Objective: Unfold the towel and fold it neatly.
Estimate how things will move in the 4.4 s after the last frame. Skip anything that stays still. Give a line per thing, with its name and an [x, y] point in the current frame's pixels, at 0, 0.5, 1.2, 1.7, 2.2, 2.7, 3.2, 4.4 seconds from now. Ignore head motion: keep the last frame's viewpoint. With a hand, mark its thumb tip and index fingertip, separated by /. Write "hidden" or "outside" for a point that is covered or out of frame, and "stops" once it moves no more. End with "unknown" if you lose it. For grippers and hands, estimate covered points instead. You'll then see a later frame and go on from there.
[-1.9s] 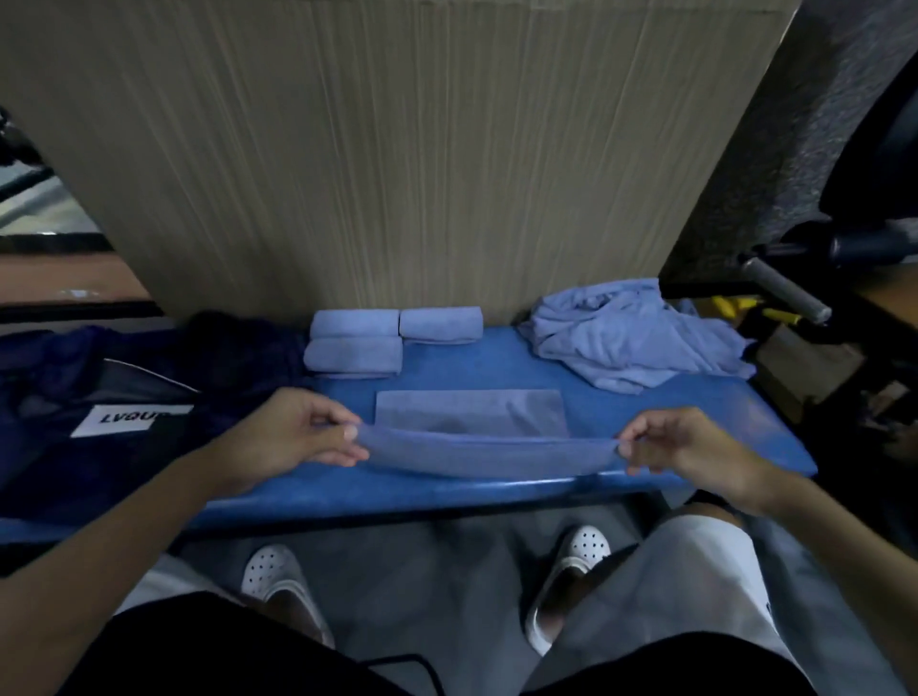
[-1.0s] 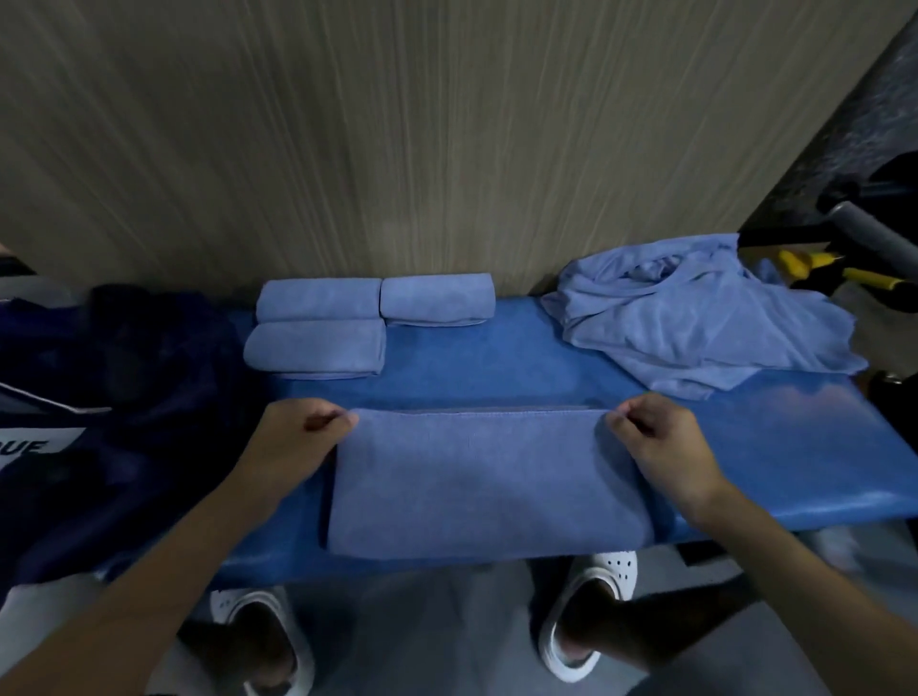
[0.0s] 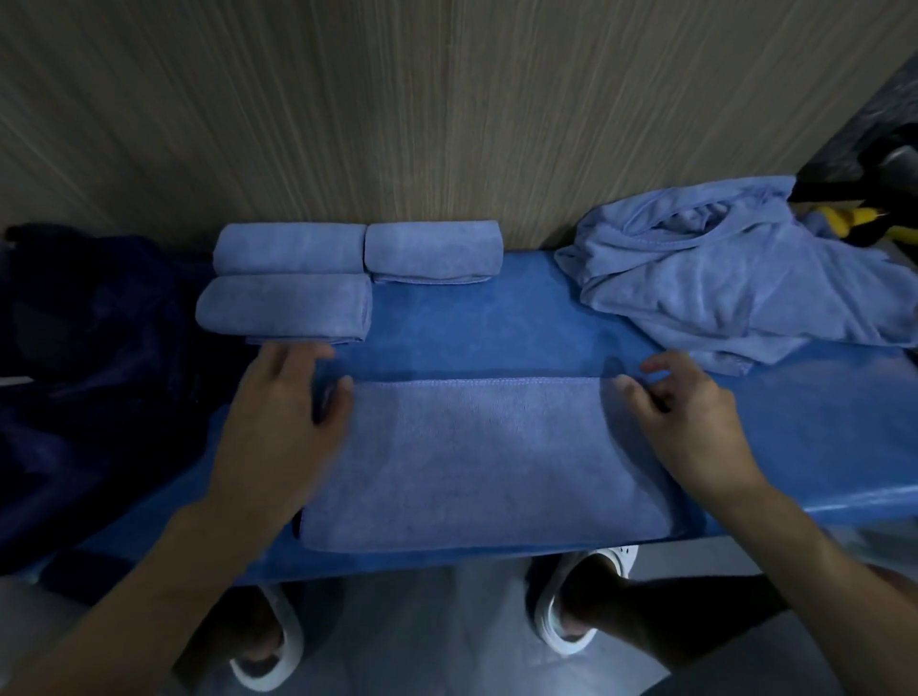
blue microfiber towel: [485, 462] [488, 463] [487, 463] [487, 458] [482, 461] [498, 459] [447, 460] [486, 467]
left hand: [343, 374]/[336, 363] [419, 488]/[426, 424] [413, 488]/[422, 421] [418, 472]/[423, 408] [428, 481]/[431, 410] [502, 465]/[493, 400] [391, 450]/[380, 385] [454, 470]/[458, 416]
right hand: [617, 377]/[641, 375] [614, 460]/[646, 464] [612, 430]/[639, 430] [630, 402]/[637, 373] [564, 440]/[558, 392] [561, 443]/[556, 390] [472, 452]/[472, 390] [567, 468]/[570, 430]

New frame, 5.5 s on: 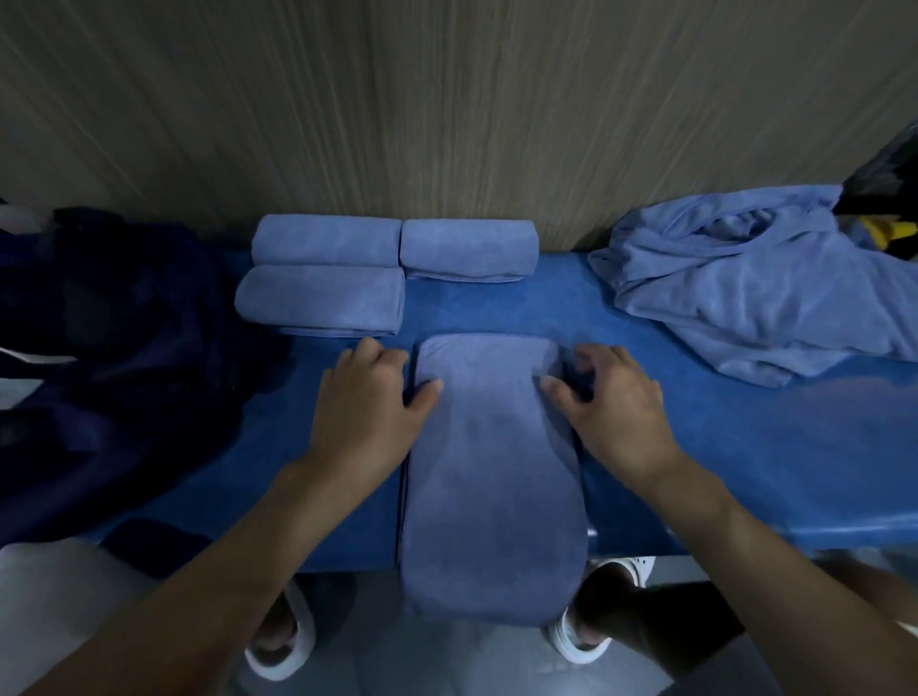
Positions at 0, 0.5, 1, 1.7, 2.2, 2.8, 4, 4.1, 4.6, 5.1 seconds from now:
blue microfiber towel: [492, 474] [493, 467] [498, 462] [497, 483] [499, 480] [498, 483] [496, 470] [496, 472] [494, 472] [495, 404]
left hand: [436, 383]/[405, 375] [437, 372]/[422, 367] [440, 362]/[443, 342] [417, 422]/[427, 417] [458, 419]/[430, 421] [456, 417]/[436, 344] [452, 468]/[444, 416] [456, 450]/[443, 415] [463, 446]/[454, 379] [434, 397]/[451, 355]
right hand: [543, 376]/[569, 371] [539, 375]/[559, 375] [545, 367]/[550, 347] [568, 420]/[562, 412] [555, 426]/[558, 419] [547, 420]/[550, 354] [541, 466]/[567, 425] [541, 453]/[566, 428] [547, 447]/[547, 362] [552, 405]/[556, 361]

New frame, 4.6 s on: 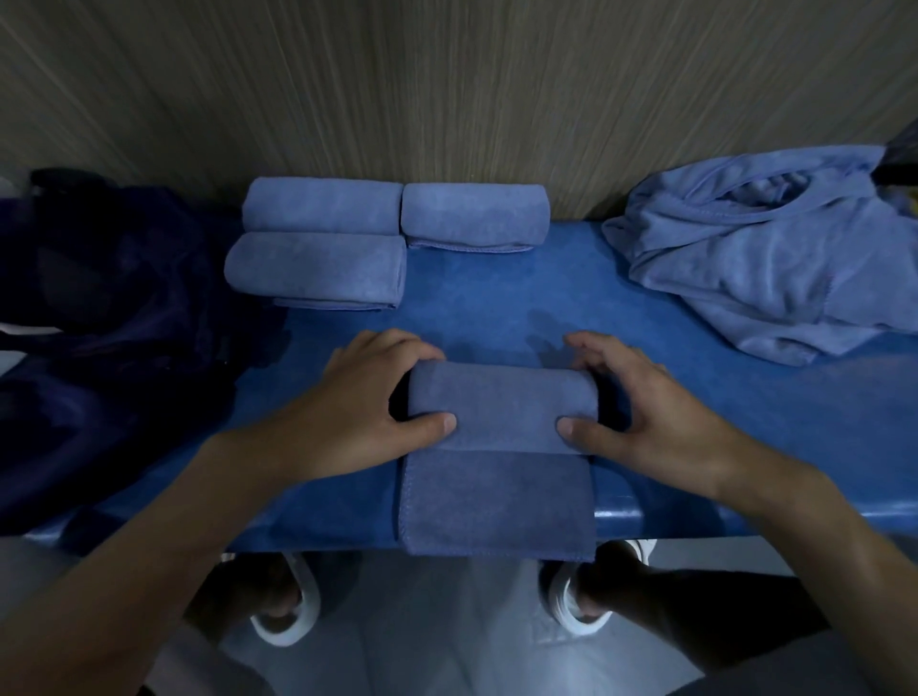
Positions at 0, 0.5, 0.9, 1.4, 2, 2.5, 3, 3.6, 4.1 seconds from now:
blue microfiber towel: [499, 452] [500, 381] [500, 394] [497, 405] [466, 333] [455, 271] [482, 266] stops
blue microfiber towel: [773, 261] [773, 261] [773, 261] [773, 261] [773, 261] [773, 261] [773, 261] [738, 255] [743, 243]
left hand: [466, 425]/[457, 354] [436, 373]/[454, 328] [461, 435]/[444, 393] [472, 428]/[487, 367] [339, 330]/[342, 258] [345, 322]/[353, 244] [429, 244]/[431, 207] [707, 212]/[697, 211] [736, 96]/[705, 120]
right hand: [555, 426]/[556, 336] [561, 382]/[566, 335] [524, 423]/[566, 393] [518, 445]/[508, 359] [493, 365]/[485, 299] [490, 294]/[467, 251] [583, 265]/[574, 236] [798, 279]/[843, 300] outside

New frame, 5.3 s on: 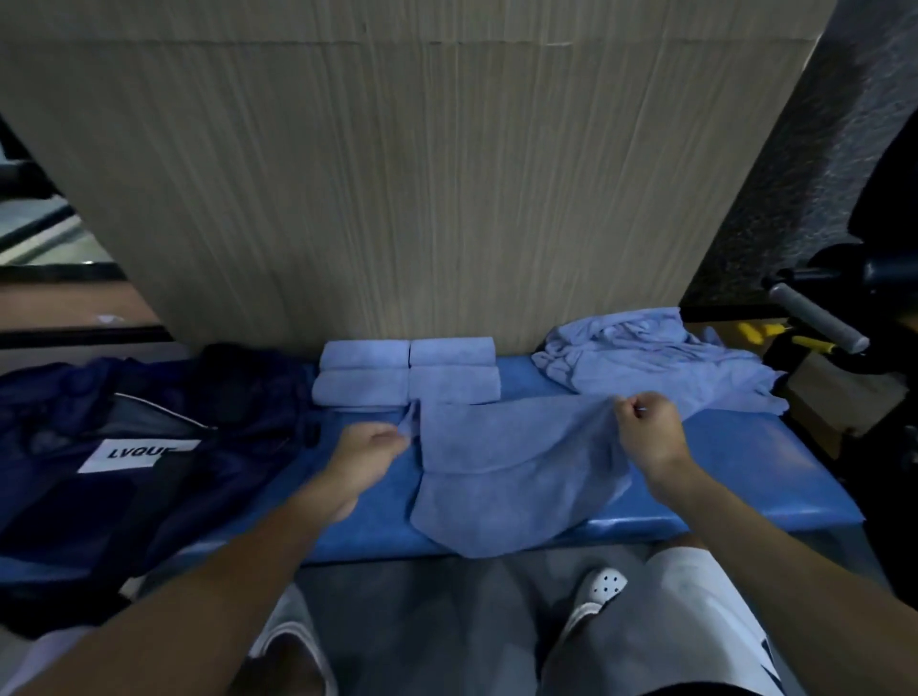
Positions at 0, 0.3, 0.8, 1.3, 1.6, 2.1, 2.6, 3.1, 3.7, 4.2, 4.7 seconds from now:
blue microfiber towel: [514, 466] [516, 474] [516, 478] [504, 412] [463, 362] [457, 356] [464, 367] [469, 358] [478, 382] [463, 334] [458, 471]
left hand: [407, 440]/[403, 441] [433, 478]/[414, 489] [425, 472]/[422, 489] [372, 345]/[390, 336] [326, 250]/[335, 239] [313, 256]/[314, 216] [319, 294]/[311, 246] [310, 267]/[307, 251] [313, 286]/[315, 289] [280, 262]/[295, 272] [336, 489]/[338, 515]
right hand: [622, 398]/[635, 423] [622, 436]/[625, 457] [615, 466]/[634, 476] [633, 371]/[638, 380] [651, 269]/[667, 278] [611, 313]/[609, 269] [634, 273]/[626, 274] [655, 257]/[647, 264] [654, 279]/[655, 297] [638, 281]/[635, 292] [590, 512]/[590, 518]

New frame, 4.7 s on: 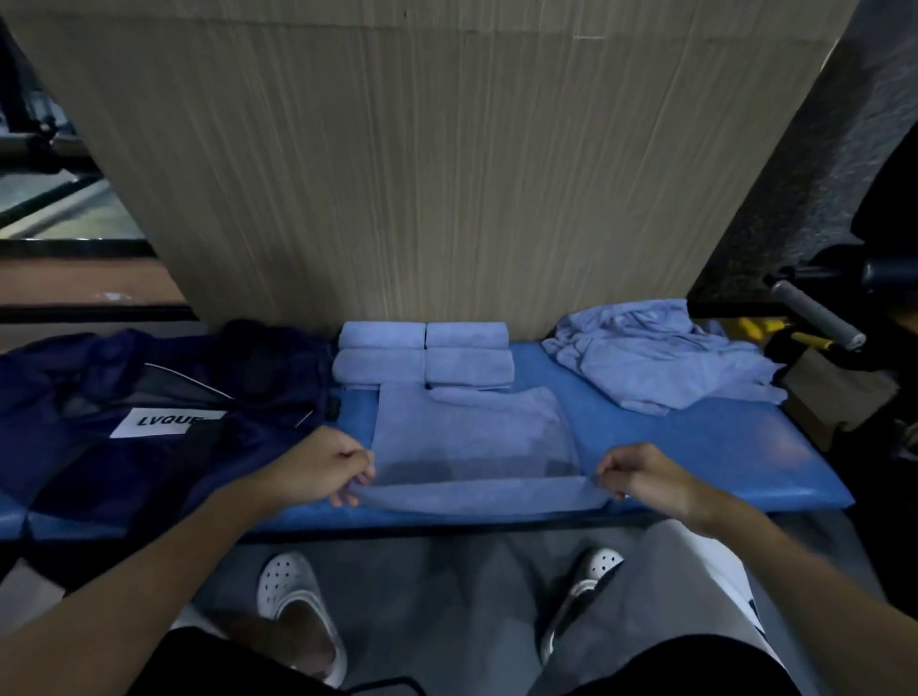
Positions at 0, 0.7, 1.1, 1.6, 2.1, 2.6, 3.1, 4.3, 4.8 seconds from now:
blue microfiber towel: [473, 448] [471, 471] [475, 475] [476, 470] [477, 465] [477, 477] [478, 479] [497, 399] [530, 331]
left hand: [362, 458]/[365, 481] [403, 455]/[411, 452] [396, 428]/[382, 405] [396, 416]/[389, 418] [404, 419]/[408, 404] [391, 441]/[384, 444] [392, 441]/[393, 442] [369, 332]/[369, 328] [367, 241]/[375, 250]
right hand: [601, 485]/[601, 490] [551, 448]/[554, 448] [540, 426]/[543, 416] [541, 423]/[543, 419] [550, 417]/[549, 409] [549, 440]/[552, 438] [550, 441]/[559, 442] [631, 320]/[622, 329] [704, 240]/[701, 254]

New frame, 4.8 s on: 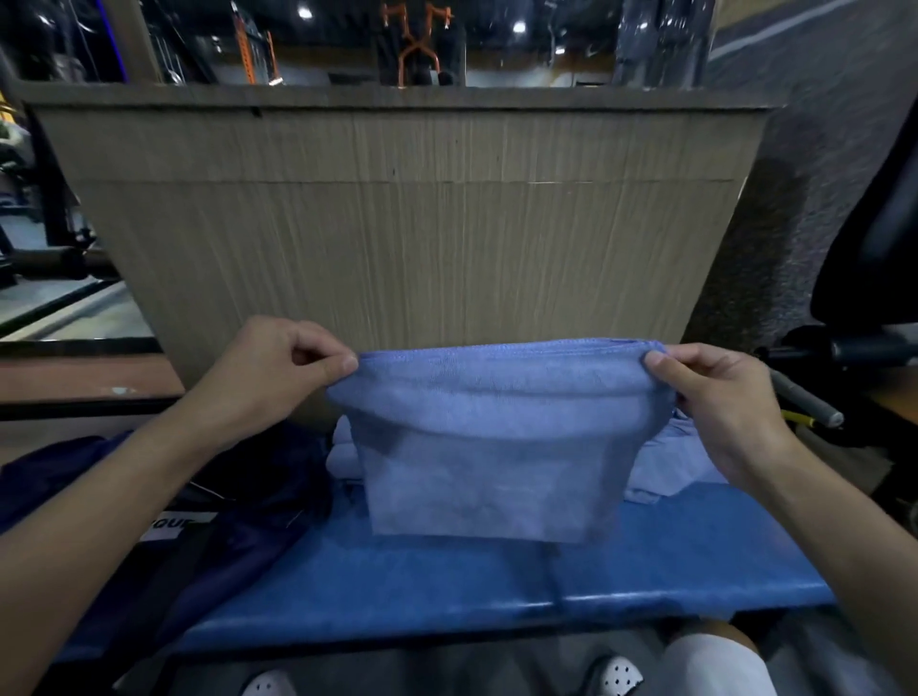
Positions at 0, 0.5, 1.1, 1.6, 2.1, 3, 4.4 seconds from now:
blue microfiber towel: [499, 438] [505, 447] [514, 431] [506, 425] [504, 428] [500, 439] [473, 578]
left hand: [355, 362]/[361, 372] [359, 346]/[364, 343] [363, 346]/[361, 340] [331, 317]/[338, 335] [350, 320]/[356, 330] [345, 340]/[352, 356] [350, 575]/[354, 588]
right hand: [642, 354]/[644, 365] [662, 338]/[654, 342] [685, 323]/[692, 328] [688, 322]/[674, 336] [689, 322]/[677, 344] [678, 353]/[674, 373] [611, 565]/[610, 582]

